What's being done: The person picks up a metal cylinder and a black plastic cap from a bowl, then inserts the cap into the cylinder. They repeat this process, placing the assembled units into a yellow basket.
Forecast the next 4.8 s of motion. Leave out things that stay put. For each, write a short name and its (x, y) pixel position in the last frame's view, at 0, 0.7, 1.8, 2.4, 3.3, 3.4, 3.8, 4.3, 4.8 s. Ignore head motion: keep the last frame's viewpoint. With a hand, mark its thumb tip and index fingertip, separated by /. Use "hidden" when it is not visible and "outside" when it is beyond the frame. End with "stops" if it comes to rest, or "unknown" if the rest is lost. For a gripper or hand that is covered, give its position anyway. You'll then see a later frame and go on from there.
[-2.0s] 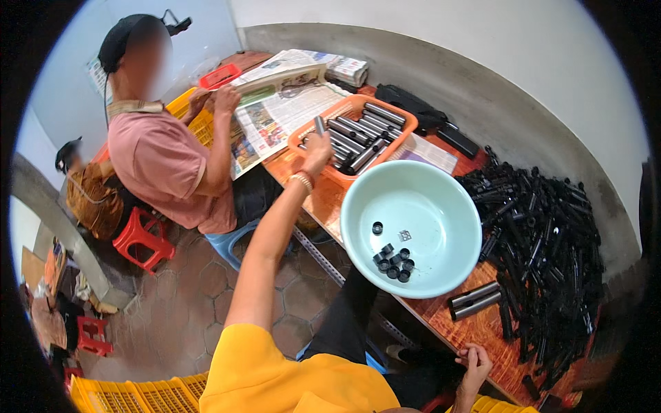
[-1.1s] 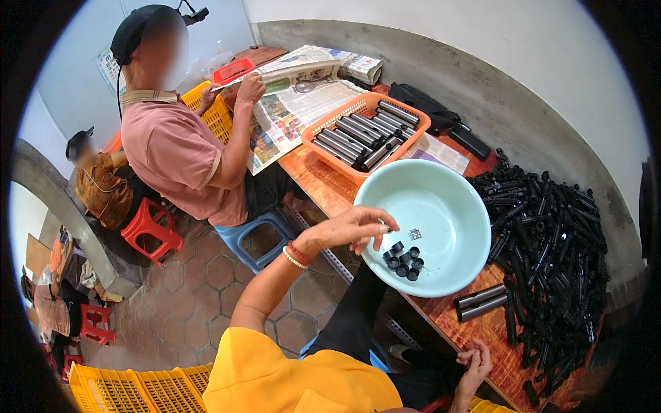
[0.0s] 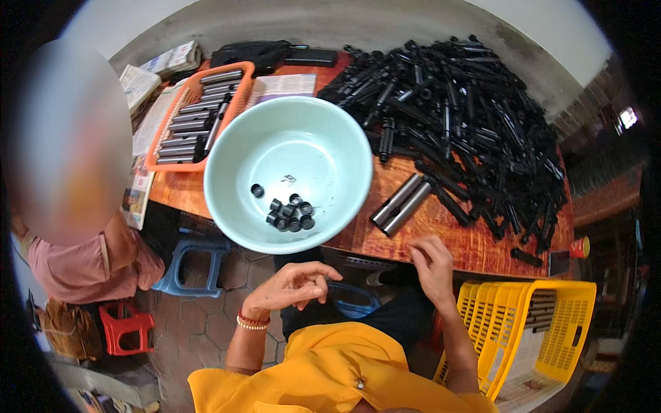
slotted metal cylinder: (407, 209) (410, 216) (377, 264) (407, 205) (372, 230) (372, 230) (386, 229) (401, 234) (392, 232)
long black plastic insert: (451, 204) (451, 204) (447, 199) (464, 215) (414, 244) (414, 245) (420, 275) (405, 296) (392, 280)
left hand: (325, 288)/(338, 278) (347, 283)/(357, 276) (396, 258)/(394, 256) (427, 201)/(415, 191) (384, 218)/(382, 225) (385, 219)/(383, 226) (397, 208)/(394, 221) (410, 214)/(408, 229) (403, 216)/(396, 236)
right hand: (416, 250)/(413, 243) (413, 228)/(403, 216) (446, 204)/(452, 188) (460, 218)/(457, 210) (406, 262)/(407, 241) (409, 257)/(408, 240) (420, 271)/(409, 269) (405, 282)/(395, 284) (390, 276)/(386, 284)

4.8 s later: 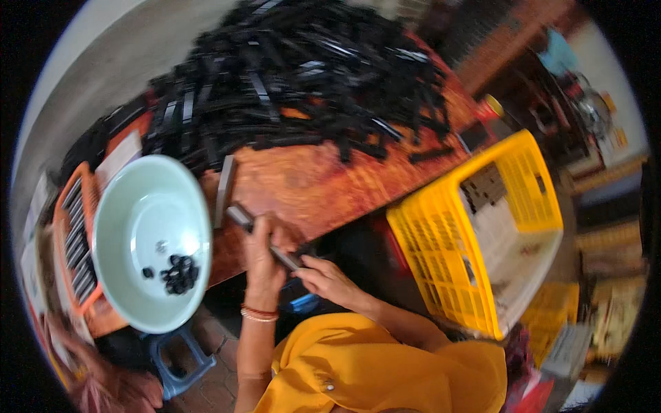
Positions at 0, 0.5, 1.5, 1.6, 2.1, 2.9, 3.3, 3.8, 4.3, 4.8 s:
slotted metal cylinder: (264, 237) (279, 238) (140, 141) (147, 135) (196, 175) (270, 241) (268, 239) (265, 235) (267, 222) (272, 232)
long black plastic insert: (307, 272) (326, 276) (181, 144) (184, 139) (284, 221) (336, 279) (329, 268) (323, 255) (335, 270) (324, 265)
left hand: (267, 214)/(273, 236) (286, 217)/(288, 231) (146, 124)/(162, 128) (145, 120)/(159, 124) (210, 174)/(213, 173) (275, 246)/(286, 227) (271, 214)/(275, 239) (264, 211)/(270, 228) (258, 205)/(278, 208) (271, 210)/(274, 225)
right hand: (300, 271)/(303, 278) (315, 263)/(312, 274) (169, 137)/(185, 154) (163, 132)/(178, 149) (259, 201)/(266, 207) (334, 285)/(327, 279) (333, 276)/(333, 252) (333, 261)/(329, 239) (328, 259)/(316, 277) (318, 269)/(322, 270)

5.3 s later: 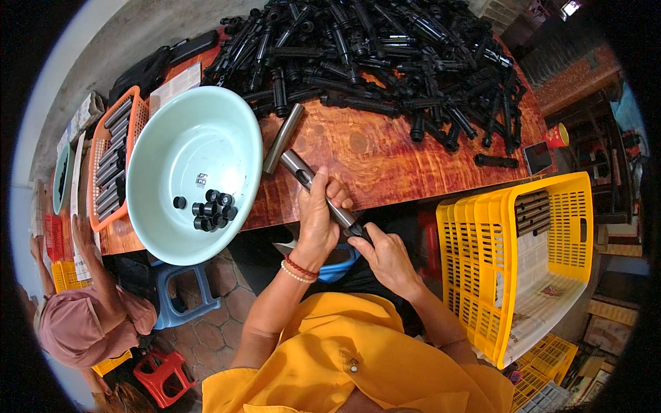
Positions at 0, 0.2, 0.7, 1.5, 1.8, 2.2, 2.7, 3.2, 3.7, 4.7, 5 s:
slotted metal cylinder: (319, 190) (320, 186) (313, 188) (329, 187) (354, 199) (328, 189) (318, 197) (318, 199) (318, 202) (332, 200) (321, 198)
long black plastic insert: (362, 234) (362, 230) (354, 232) (381, 239) (389, 244) (369, 234) (366, 236) (369, 240) (366, 239) (370, 240) (361, 236)
left hand: (323, 167)/(324, 184) (323, 164)/(325, 179) (323, 166)/(321, 180) (335, 163)/(337, 181) (368, 176)/(367, 191) (299, 158)/(329, 186) (316, 166)/(317, 194) (321, 170)/(319, 193) (321, 175)/(317, 197) (342, 176)/(334, 198) (332, 173)/(327, 192)
right hand: (353, 240)/(368, 239) (351, 236)/(367, 234) (351, 243)/(360, 241) (417, 241)/(407, 191) (409, 235)/(405, 182) (355, 241)/(364, 227) (351, 245)/(372, 221) (346, 243)/(366, 224) (348, 245)/(365, 226) (419, 209)/(415, 175) (407, 191)/(392, 172)

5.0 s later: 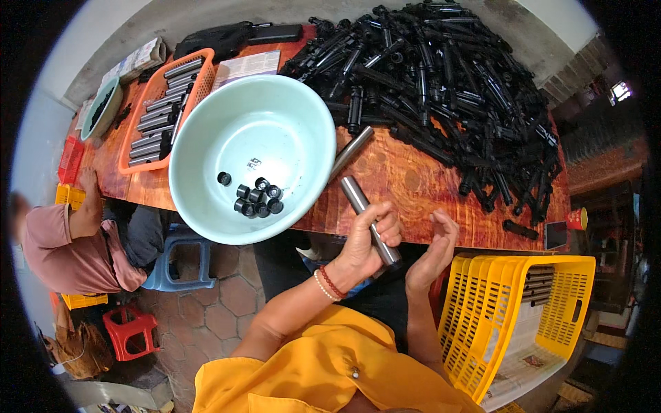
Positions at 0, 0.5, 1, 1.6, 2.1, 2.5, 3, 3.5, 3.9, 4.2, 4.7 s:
slotted metal cylinder: (370, 221) (375, 220) (371, 197) (401, 186) (387, 191) (375, 195) stops
black plastic cap: (224, 179) (224, 179) (224, 179) (217, 171) (211, 165) (376, 172) (371, 184) (367, 189) (367, 188) (369, 187) (373, 187)
left hand: (386, 201)/(376, 217) (401, 211)/(389, 223) (383, 197)/(372, 193) (389, 204)/(386, 202) (389, 205)/(381, 185) (387, 195)/(380, 183) (384, 195)/(381, 172) (388, 196)/(375, 186) (386, 199)/(382, 177) (388, 204)/(386, 182) (391, 194)/(381, 179)
right hand: (445, 236)/(436, 215) (425, 235)/(418, 210) (438, 177)/(439, 169) (236, 181)/(227, 177) (210, 171)/(204, 165) (373, 185)/(376, 169) (370, 202)/(376, 184) (373, 204)/(376, 179) (376, 203)/(360, 174) (380, 204)/(353, 177) (373, 205)/(367, 174)

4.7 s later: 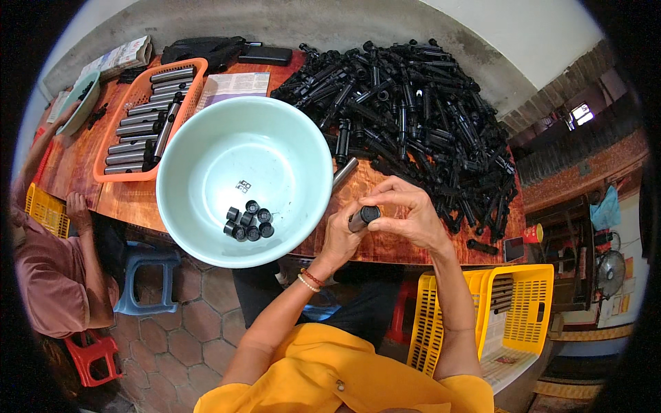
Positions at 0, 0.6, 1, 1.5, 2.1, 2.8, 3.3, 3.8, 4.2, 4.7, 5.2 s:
slotted metal cylinder: (359, 220) (359, 219) (360, 221) (377, 236) hidden hidden (396, 251) (394, 265) (387, 278) (384, 282) (375, 291)
black plastic cap: (370, 214) (369, 214) (373, 212) (395, 231) hidden hidden (433, 263) (429, 276) (426, 288) (420, 305) hidden
left hand: (377, 220)/(367, 206) (368, 218)/(359, 213) (360, 234)/(359, 222) (375, 245)/(379, 230) (357, 256)/(361, 243) (367, 250)/(367, 231) (371, 255)/(370, 235) (369, 274)/(377, 246) (366, 282)/(377, 246) (369, 284)/(379, 248) (370, 275)/(374, 280)
right hand: (370, 229)/(365, 202) (364, 223)/(372, 202) (369, 223)/(373, 201) (384, 207)/(377, 194) (332, 229)/(359, 232) (338, 209)/(357, 217) (408, 245)/(402, 244) (406, 276)/(409, 262) (395, 294)/(395, 287) (395, 301)/(384, 299) (385, 309)/(377, 305)

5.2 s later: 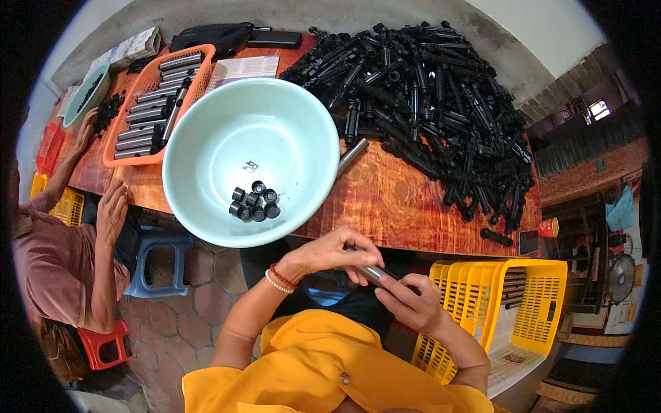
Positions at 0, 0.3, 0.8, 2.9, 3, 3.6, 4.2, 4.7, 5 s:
slotted metal cylinder: (350, 158) (350, 158) (350, 158) (350, 158) (350, 158) (350, 158) (350, 169) (394, 253) (380, 242)
long black plastic insert: (497, 237) (497, 237) (497, 237) (497, 237) (497, 237) (491, 237) (465, 240) (439, 242) (414, 243)
left hand: (375, 259)/(380, 265) (374, 286)/(382, 277) (382, 288)/(383, 283) (161, 77)/(161, 73) (182, 83)/(190, 75) (365, 248)/(369, 230) (334, 183)/(344, 152) (376, 255)/(379, 243) (365, 224)/(364, 216)
right hand: (390, 296)/(382, 291) (382, 307)/(385, 292) (414, 270)/(395, 275) (422, 261)/(419, 257) (466, 231)/(473, 226) (490, 226)/(491, 231) (461, 245)/(464, 224) (418, 251)/(418, 238) (404, 251)/(398, 232)

